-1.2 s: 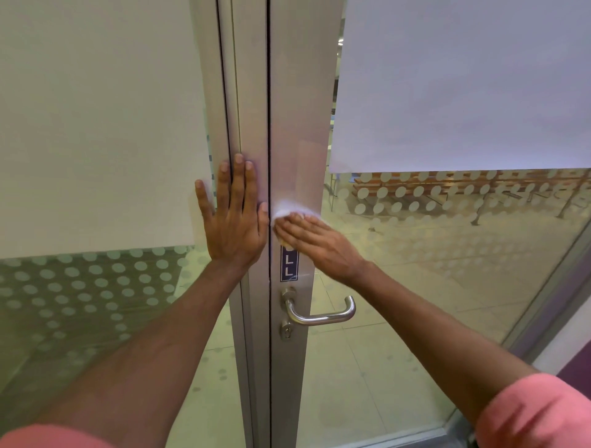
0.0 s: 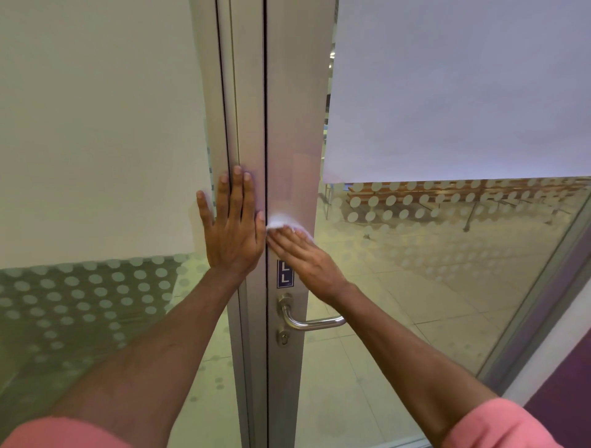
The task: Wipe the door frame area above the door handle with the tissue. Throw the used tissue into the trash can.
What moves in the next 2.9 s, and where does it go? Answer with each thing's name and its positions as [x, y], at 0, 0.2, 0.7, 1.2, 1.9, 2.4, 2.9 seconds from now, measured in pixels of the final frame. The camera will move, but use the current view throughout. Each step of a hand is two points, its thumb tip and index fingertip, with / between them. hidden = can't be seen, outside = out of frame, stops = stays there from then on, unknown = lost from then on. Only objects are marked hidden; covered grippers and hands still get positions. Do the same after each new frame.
white tissue: [283, 224] [291, 272] [319, 387] outside outside outside outside
left hand: [257, 207]/[241, 172] [258, 236]/[228, 200] [310, 395]/[326, 395] outside outside [589, 413]/[587, 417] [573, 403]/[549, 381]
right hand: [290, 255]/[272, 233] [295, 293]/[279, 271] [315, 416]/[310, 382] outside outside outside outside

